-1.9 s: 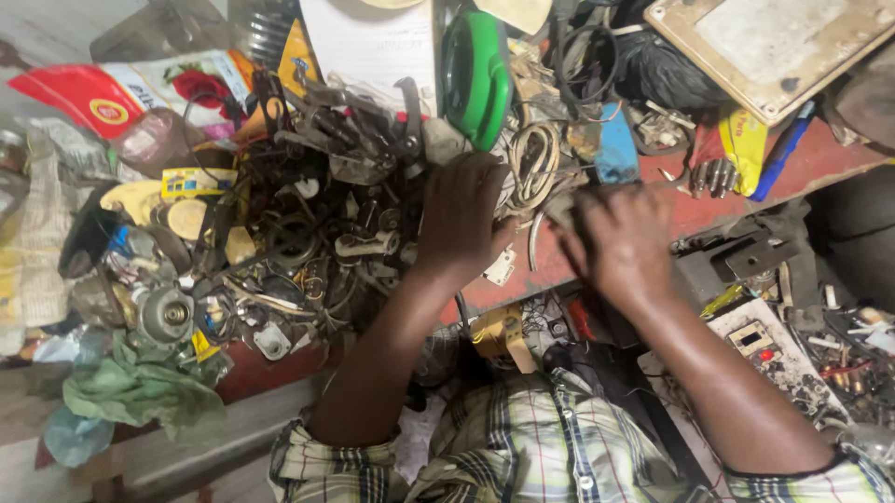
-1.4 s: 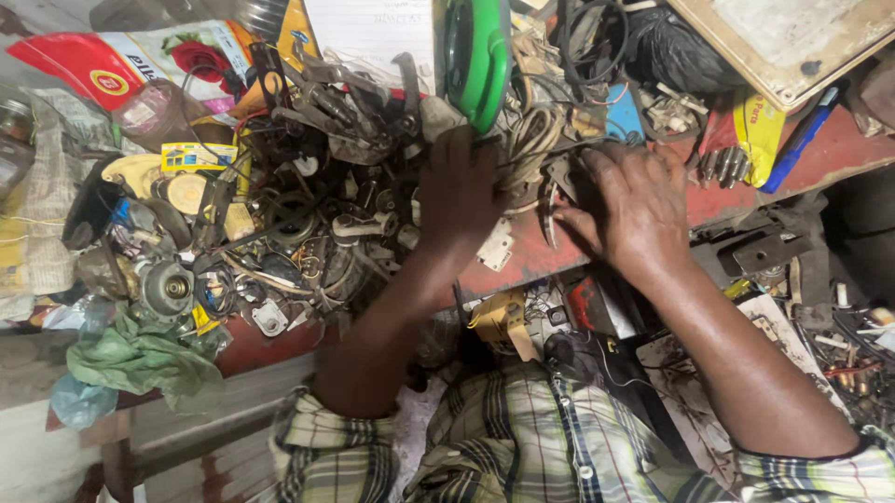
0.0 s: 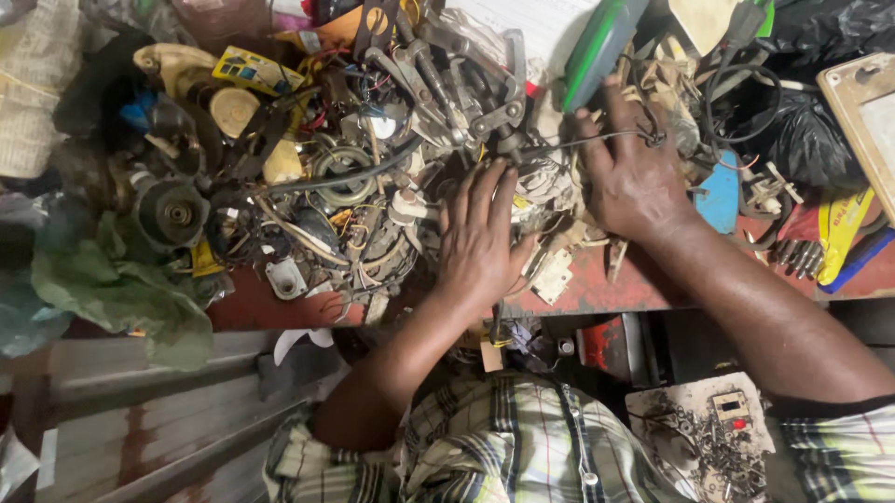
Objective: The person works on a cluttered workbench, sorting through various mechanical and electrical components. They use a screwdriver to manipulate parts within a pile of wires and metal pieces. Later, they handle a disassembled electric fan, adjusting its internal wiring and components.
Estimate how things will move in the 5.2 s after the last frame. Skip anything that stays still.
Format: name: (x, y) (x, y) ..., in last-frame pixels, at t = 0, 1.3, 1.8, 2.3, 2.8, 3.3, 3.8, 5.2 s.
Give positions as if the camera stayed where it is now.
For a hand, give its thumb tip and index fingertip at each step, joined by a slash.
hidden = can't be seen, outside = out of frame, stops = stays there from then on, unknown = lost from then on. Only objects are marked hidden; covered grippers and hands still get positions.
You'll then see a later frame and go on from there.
dirty white rag: (545, 189) (584, 81) (593, 81) (594, 83) (585, 89) (569, 111) (562, 147) (546, 150)
green plastic lid: (601, 49) hidden hidden hidden hidden hidden (590, 82) (590, 82)
metal gear puller: (447, 95) (432, 38) (412, 44) (420, 45) (419, 45) (439, 66) (441, 73) (441, 73)
cream plastic fan blade: (703, 20) hidden hidden hidden hidden (696, 64) (656, 116) (656, 116)
left hand: (535, 239)/(507, 173) (561, 104)/(547, 77) (556, 85)/(549, 48) (552, 94)/(541, 69) (529, 82)/(544, 78) (519, 117)/(533, 114) (510, 165)/(520, 159) (380, 323)/(369, 294)
right hand: (595, 171)/(584, 106) (613, 106)/(646, 55) (621, 86)/(664, 60) unknown

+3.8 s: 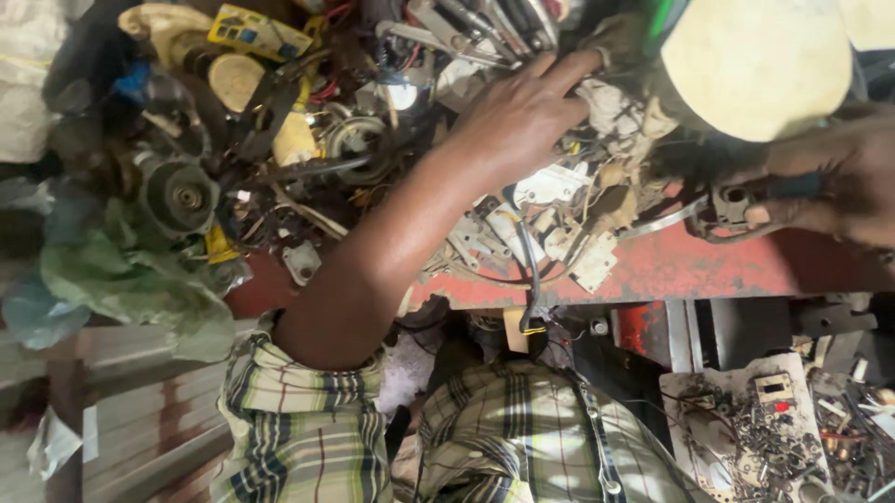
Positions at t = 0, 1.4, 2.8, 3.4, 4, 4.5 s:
small flat metal link: hidden hidden (522, 259) (556, 338) (727, 437) (689, 453)
dirty white rag: (613, 109) (592, 113) (592, 113) (592, 113) hidden hidden
left hand: (550, 132)/(562, 125) (405, 310)/(393, 280) (416, 319)/(400, 262) (452, 278)/(471, 269) (728, 447)/(734, 441) (701, 454)/(695, 459)
right hand: (751, 211)/(730, 183) (557, 263)/(566, 262) (574, 269)/(566, 270) (602, 358)/(599, 342) (713, 496)/(735, 489) (682, 477)/(702, 471)

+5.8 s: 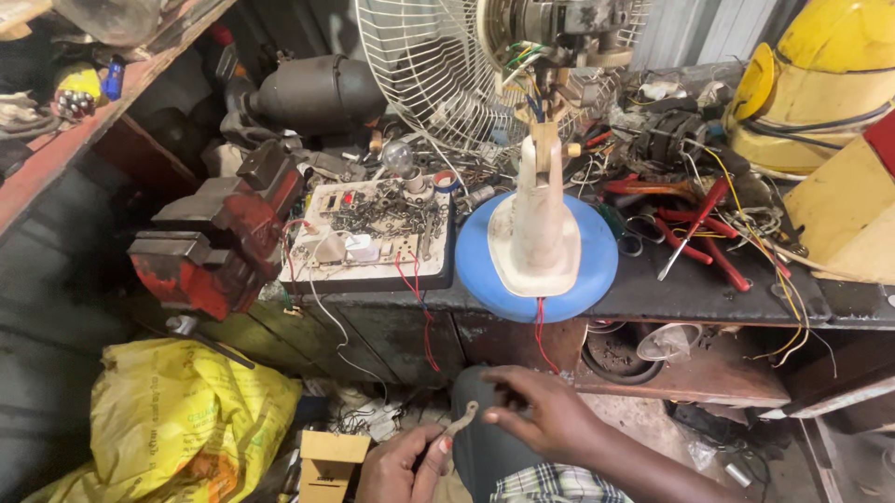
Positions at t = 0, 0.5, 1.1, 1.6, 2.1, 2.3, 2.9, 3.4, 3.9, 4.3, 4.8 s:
small flat metal link: (460, 421) (478, 453) (475, 441) (461, 372) hidden hidden hidden hidden hidden hidden hidden
fan motor head with white wire guard: (524, 35) (524, 35) (524, 35) (524, 35) (524, 35) (524, 35) (539, 33) (550, 43) (535, 59) (581, 67) (603, 71)
left hand: (442, 440)/(443, 433) (458, 467)/(455, 466) (457, 453)/(462, 446) (467, 385)/(464, 380) (389, 291)/(389, 283) (405, 271)/(405, 261) (575, 242)/(508, 208) (550, 259)/(510, 216) (530, 248)/(509, 198) (495, 261)/(463, 224) (410, 225)/(412, 226)
right hand: (490, 418)/(489, 379) (593, 483)/(596, 429) outside/(605, 466) (616, 426)/(639, 393) (583, 384)/(594, 374) (555, 445)/(559, 434) (620, 398)/(624, 391) (622, 382)/(627, 370) (661, 313)/(677, 304) (623, 265)/(615, 231) (623, 250)/(626, 230)

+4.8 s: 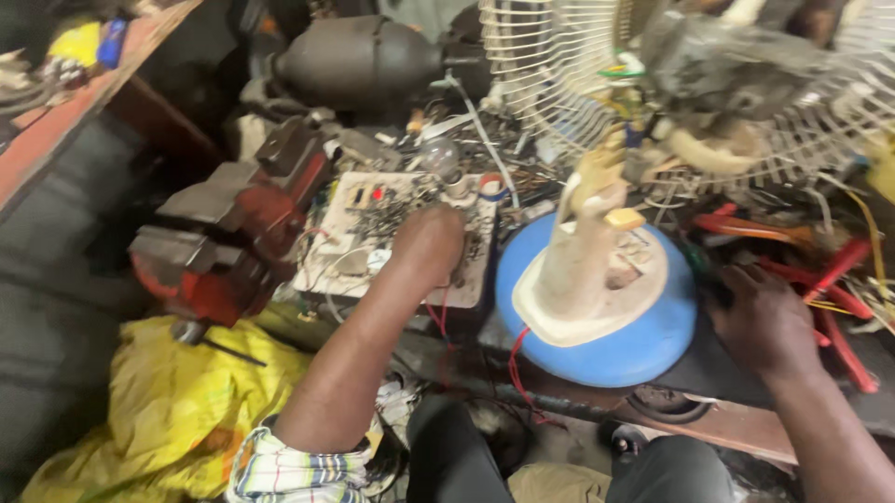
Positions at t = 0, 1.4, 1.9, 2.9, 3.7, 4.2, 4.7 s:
blue and white fan stand: (590, 286) (624, 292) stops
fan motor head with white wire guard: (727, 63) (612, 52) (614, 59) (671, 67) (662, 66) (663, 61) (664, 58)
green-handled screwdriver: (706, 265) (750, 264) (739, 265) (750, 239) (739, 230) (749, 235) (741, 227)
left hand: (448, 234)/(451, 234) (664, 205)/(590, 124) (659, 206)/(587, 127) (659, 198)/(611, 131) (658, 198)/(607, 130) stops
right hand: (705, 298)/(714, 272) (736, 301)/(764, 267) (728, 301)/(757, 268) (751, 253)/(760, 237) (742, 255)/(758, 252) (744, 253)/(771, 238) (742, 256)/(758, 238)

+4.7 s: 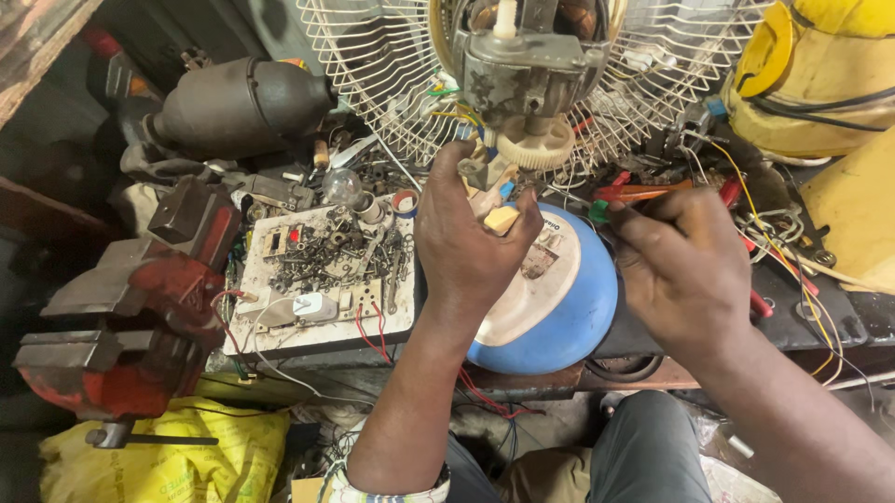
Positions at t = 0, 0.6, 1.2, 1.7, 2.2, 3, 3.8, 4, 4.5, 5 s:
fan motor head with white wire guard: (529, 53) (533, 50) (530, 57) (531, 53) (531, 49) (523, 36) (542, 59) (524, 71) (538, 55) (562, 54)
green-handled screwdriver: (601, 212) (604, 212) (602, 214) (613, 214) (590, 213) (638, 124) (661, 109) (655, 123) (669, 129) (677, 139)
left hand: (534, 193)/(463, 142) (534, 195)/(463, 142) (535, 197)/(465, 143) (533, 196)/(464, 142) (538, 197)/(463, 142) (632, 144)/outside (573, 139)/outside (563, 138)/outside (528, 104)/(457, 2) (581, 52)/(529, 7)
right hand: (617, 235)/(624, 217) (628, 245)/(622, 217) (609, 225)/(614, 207) (600, 223)/(615, 197) (599, 233)/(607, 228) (609, 135)/(619, 92) (622, 103)/(644, 60) (620, 113)/(647, 67) (624, 111)/(669, 69) (633, 119)/(674, 86)

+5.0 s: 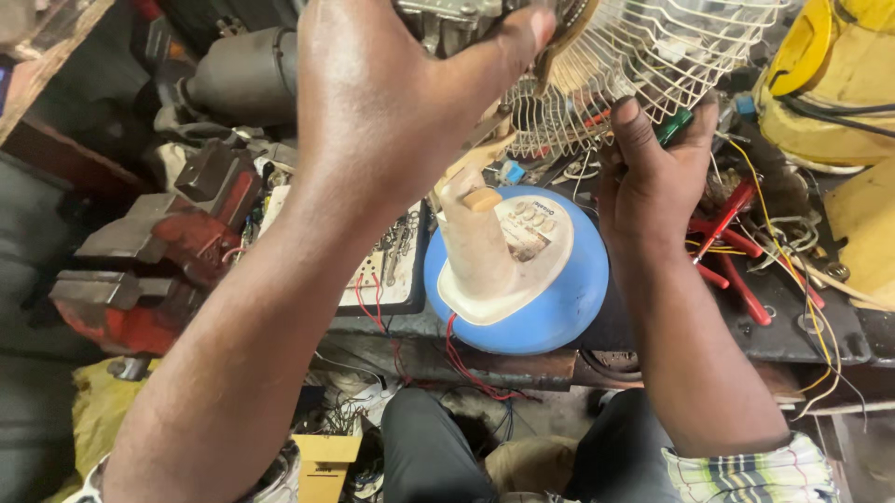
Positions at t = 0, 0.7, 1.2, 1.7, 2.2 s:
blue and white fan stand: (503, 263) (503, 263) (503, 263) (536, 270) (517, 255)
fan motor head with white wire guard: (545, 31) outside outside outside outside
green-handled screwdriver: (671, 129) (660, 171) (681, 209) hidden hidden
left hand: (537, 24)/outside outside outside outside outside
right hand: (626, 105)/(675, 74) (619, 156)/(680, 102) (610, 221)/(665, 189) (456, 249)/(466, 197) (466, 252)/(473, 202)

